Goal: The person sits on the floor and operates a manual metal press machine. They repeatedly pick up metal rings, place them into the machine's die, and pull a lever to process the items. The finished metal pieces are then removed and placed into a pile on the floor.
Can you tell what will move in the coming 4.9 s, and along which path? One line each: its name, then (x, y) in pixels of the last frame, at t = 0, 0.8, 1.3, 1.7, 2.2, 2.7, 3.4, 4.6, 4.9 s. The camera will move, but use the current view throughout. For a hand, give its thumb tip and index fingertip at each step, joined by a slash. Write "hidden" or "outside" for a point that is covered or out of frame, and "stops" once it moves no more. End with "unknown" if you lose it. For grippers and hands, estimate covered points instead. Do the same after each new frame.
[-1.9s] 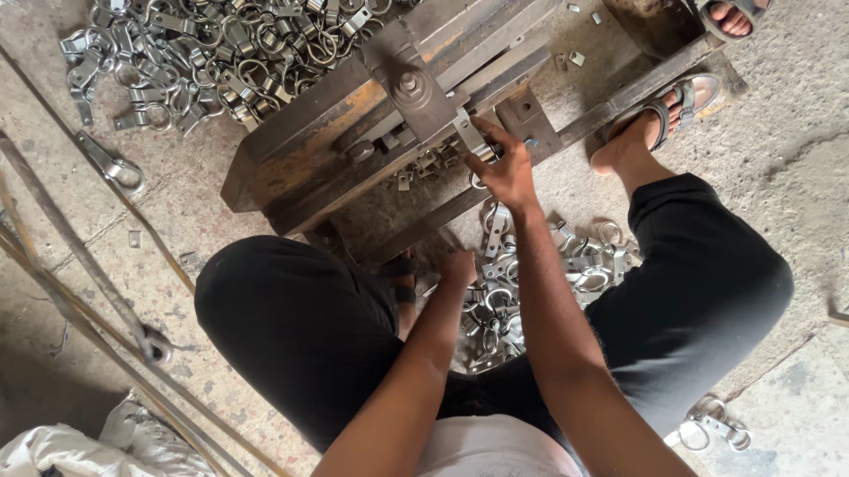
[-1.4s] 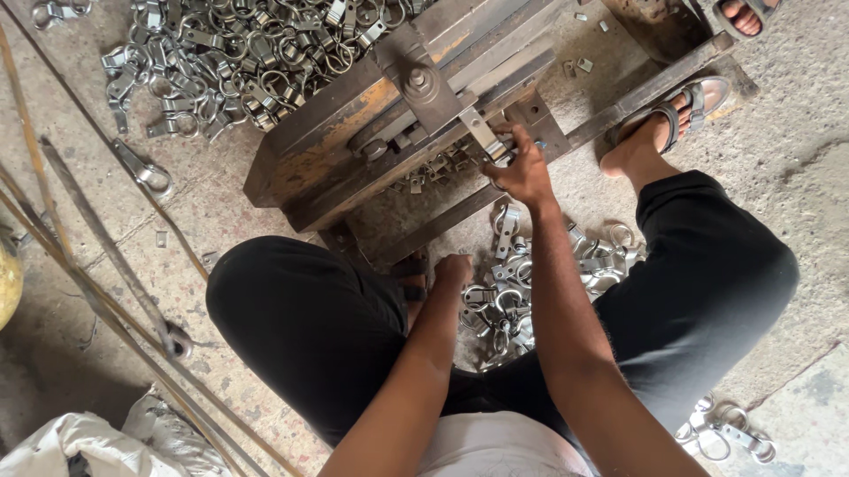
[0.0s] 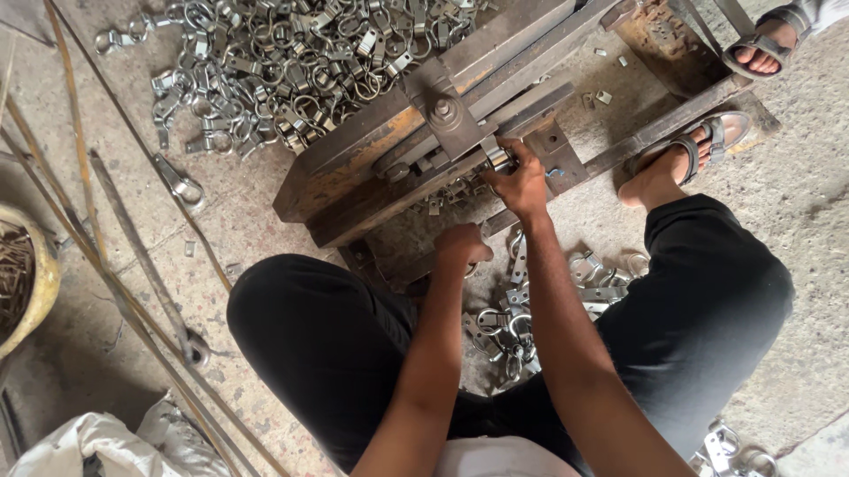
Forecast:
metal ring clamp with flat tab: (499, 159) (516, 155) hidden hidden hidden hidden hidden hidden hidden
metal ring clamp with flat tab: (470, 262) (509, 229) (531, 190) (521, 155) (512, 167) (504, 166) (508, 166) (507, 148) (502, 157)
left hand: (486, 258)/(474, 245) (518, 253)/(493, 218) (537, 214)/(532, 193) (522, 195)/(522, 165) (524, 182)/(515, 172) (515, 190)/(511, 174) (516, 191)/(515, 181) (510, 163)/(514, 151) (504, 168)/(505, 153)
right hand: (488, 175)/(501, 142) (505, 170)/(522, 140) (683, 128)/(715, 75) (510, 176)/(529, 139) (501, 179)/(507, 143) (494, 183)/(502, 139) (502, 185)/(513, 158) (505, 164)/(515, 138) (496, 168)/(506, 140)

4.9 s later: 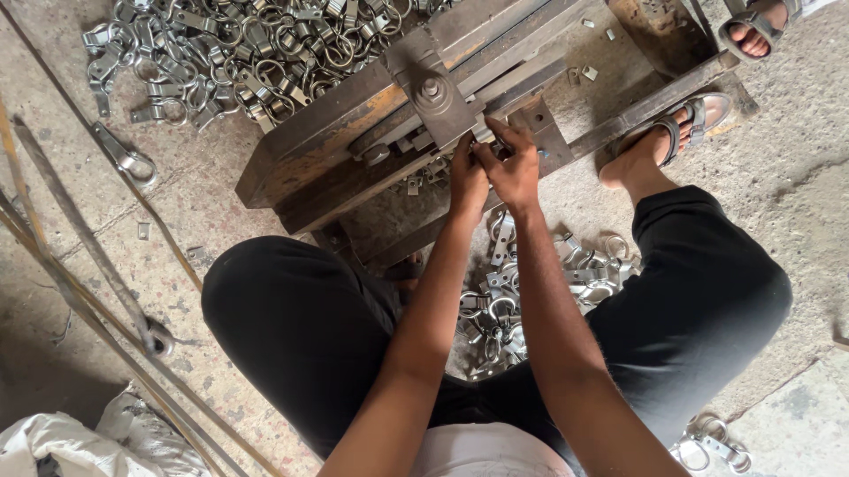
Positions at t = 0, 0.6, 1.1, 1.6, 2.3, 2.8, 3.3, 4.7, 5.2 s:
metal ring clamp with flat tab: (486, 136) (491, 144) (488, 145) (531, 156) hidden hidden hidden hidden hidden
metal ring clamp with flat tab: hidden hidden hidden (508, 268) (510, 129) (505, 135) (489, 156) (508, 120) (482, 138)
left hand: (487, 148)/(488, 131) (486, 138)/(491, 137) (483, 146)/(482, 140) (539, 171)/(525, 144) (497, 254)/(494, 233) (479, 294)/(474, 289) (492, 267)/(487, 272) (509, 231)/(499, 204) (510, 234)/(497, 200)
right hand: (479, 148)/(490, 118) (571, 139)/(568, 138) (473, 239)/(485, 214) (488, 281)/(487, 270) (493, 158)/(521, 118) (488, 168)/(516, 116) (473, 182)/(488, 125) (493, 143)/(517, 113) (469, 156)/(488, 117)

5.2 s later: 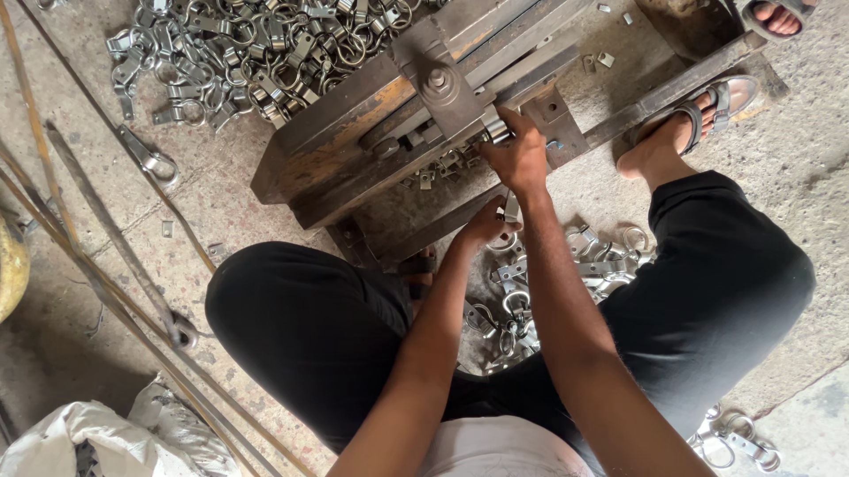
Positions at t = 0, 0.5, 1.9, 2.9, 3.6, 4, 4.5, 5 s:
metal ring clamp with flat tab: (507, 223) (502, 226) (526, 137) (500, 138) (505, 131) (551, 105) (504, 128) (499, 129)
left hand: (524, 226)/(511, 192) (521, 220)/(510, 181) (530, 168)/(534, 160) (514, 158)/(503, 139) (520, 157)/(524, 145) (537, 165)/(535, 136) (504, 165)/(499, 145) (484, 178)/(489, 178)
right hand: (481, 148)/(500, 108) (475, 150)/(496, 113) (511, 152)/(532, 113) (493, 152)/(503, 110) (502, 155)/(518, 123) (540, 117)/(558, 104) (489, 128)/(508, 106) (482, 133)/(499, 107)

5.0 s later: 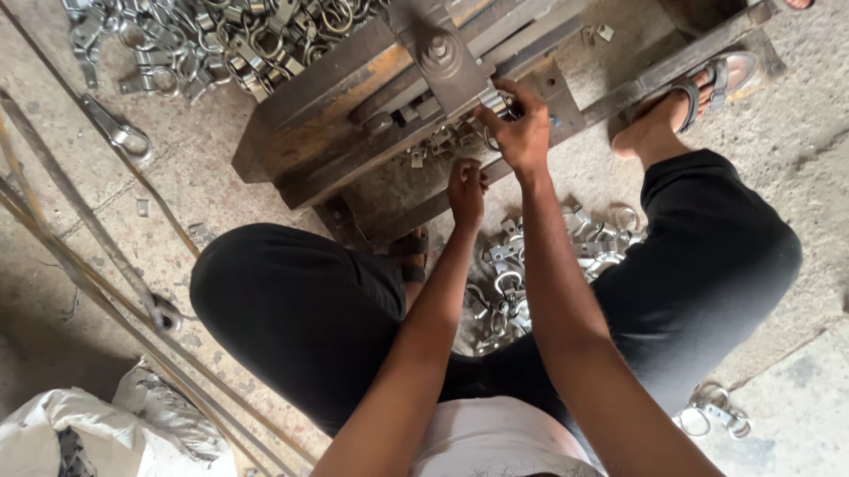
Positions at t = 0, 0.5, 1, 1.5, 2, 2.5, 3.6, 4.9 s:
metal ring clamp with flat tab: (494, 106) (496, 103) (727, 95) hidden hidden hidden hidden hidden
metal ring clamp with flat tab: hidden hidden (503, 239) (526, 155) (547, 107) (516, 99) (501, 112) (486, 106)
metal ring clamp with flat tab: hidden hidden hidden (505, 167) (484, 214) (487, 184) (430, 192) (468, 186)
left hand: (477, 157)/(482, 156) (505, 264)/(490, 243) (510, 230)/(500, 211) (509, 125)/(509, 137) (481, 166)/(485, 184) (490, 203)/(486, 168) (433, 169)/(419, 183) (464, 161)/(451, 162)
right hand: (476, 109)/(494, 82) (478, 110)/(493, 85) (687, 94)/(702, 83) (526, 163)/(524, 145) (523, 144)/(549, 84) (504, 124)/(519, 78) (488, 140)/(504, 91) (467, 121)/(490, 80)

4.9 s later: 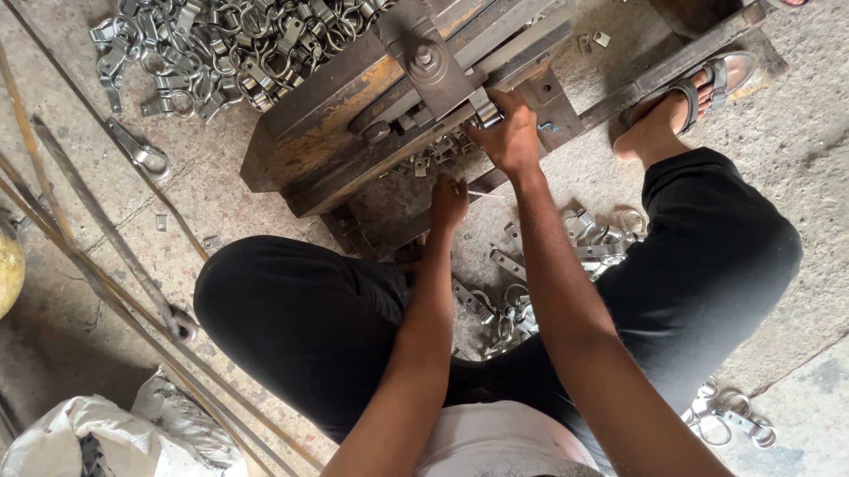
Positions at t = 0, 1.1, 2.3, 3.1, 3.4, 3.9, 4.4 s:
metal ring clamp with flat tab: (486, 114) (596, 151) hidden hidden hidden hidden hidden
metal ring clamp with flat tab: (472, 193) (507, 161) (510, 119) (511, 128) (520, 110) (517, 95) (499, 120)
left hand: (467, 169)/(455, 171) (531, 173)/(513, 159) (516, 145)/(513, 136) (513, 157)/(506, 131) (522, 161)/(515, 126) (487, 284)/(476, 278) (474, 292)/(464, 286)
right hand: (467, 129)/(488, 89) (635, 133)/(615, 124) (508, 142)/(520, 102) (498, 148)/(512, 99) (518, 133)/(534, 109) (506, 105)/(523, 81) (486, 118)/(496, 93)

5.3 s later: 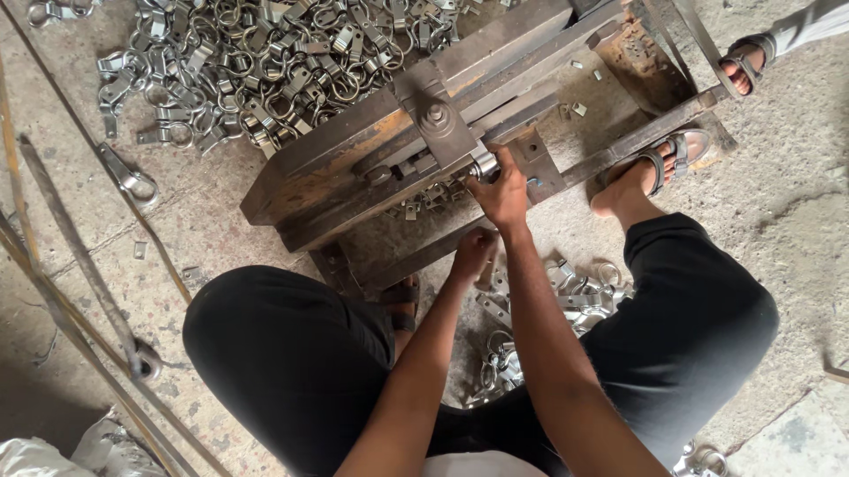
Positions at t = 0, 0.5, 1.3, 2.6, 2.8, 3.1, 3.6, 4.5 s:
metal ring clamp with flat tab: (484, 163) (485, 162) (584, 96) hidden hidden hidden hidden hidden
metal ring clamp with flat tab: (488, 262) (477, 287) (523, 222) (488, 170) (487, 171) (489, 186) (502, 168) (490, 173)
left hand: (501, 227)/(499, 238) (483, 267)/(487, 280) (528, 227)/(528, 215) (496, 190)/(490, 175) (497, 188)/(492, 176) (497, 187)/(491, 180) (508, 179)/(490, 169) (484, 163)/(486, 162)
right hand: (471, 179)/(488, 149) (464, 173)/(487, 145) (590, 133)/(585, 124) (481, 184)/(489, 148) (479, 182)/(487, 148) (559, 206)/(576, 201) (496, 287)/(509, 261) (511, 281)/(515, 284)

